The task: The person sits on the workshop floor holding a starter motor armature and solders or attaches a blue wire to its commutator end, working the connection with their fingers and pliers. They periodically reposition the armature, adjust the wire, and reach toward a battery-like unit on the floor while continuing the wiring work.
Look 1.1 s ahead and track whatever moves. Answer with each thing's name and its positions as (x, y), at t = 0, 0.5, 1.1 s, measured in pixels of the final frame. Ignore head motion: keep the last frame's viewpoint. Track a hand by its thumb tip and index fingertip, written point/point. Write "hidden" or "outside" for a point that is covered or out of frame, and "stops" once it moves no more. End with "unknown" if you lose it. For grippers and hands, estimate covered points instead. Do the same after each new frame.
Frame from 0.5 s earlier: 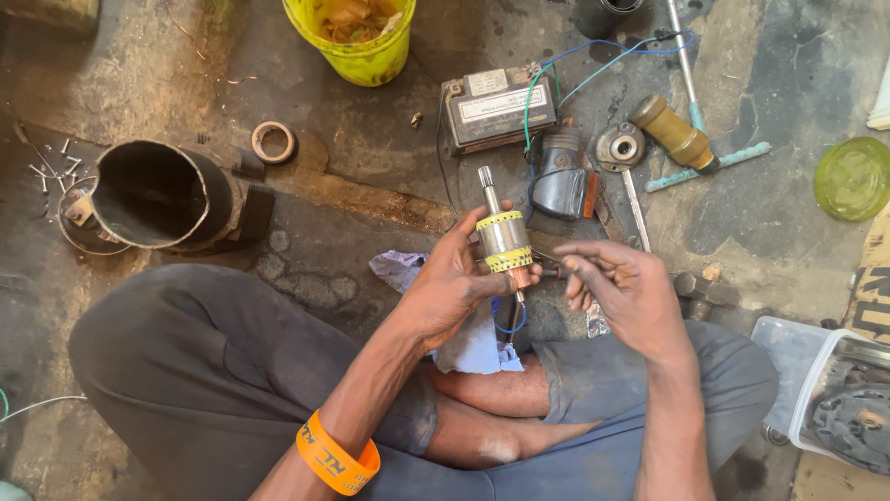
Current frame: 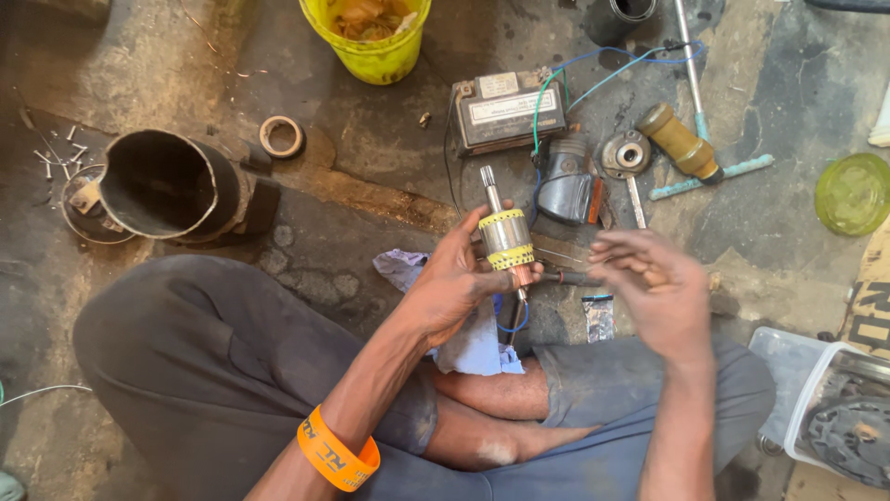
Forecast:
thin wire strand: (562, 257) (544, 253) (568, 262)
right hand: (600, 265)/(602, 238) (572, 260)/(570, 252) (621, 248)/(609, 258)

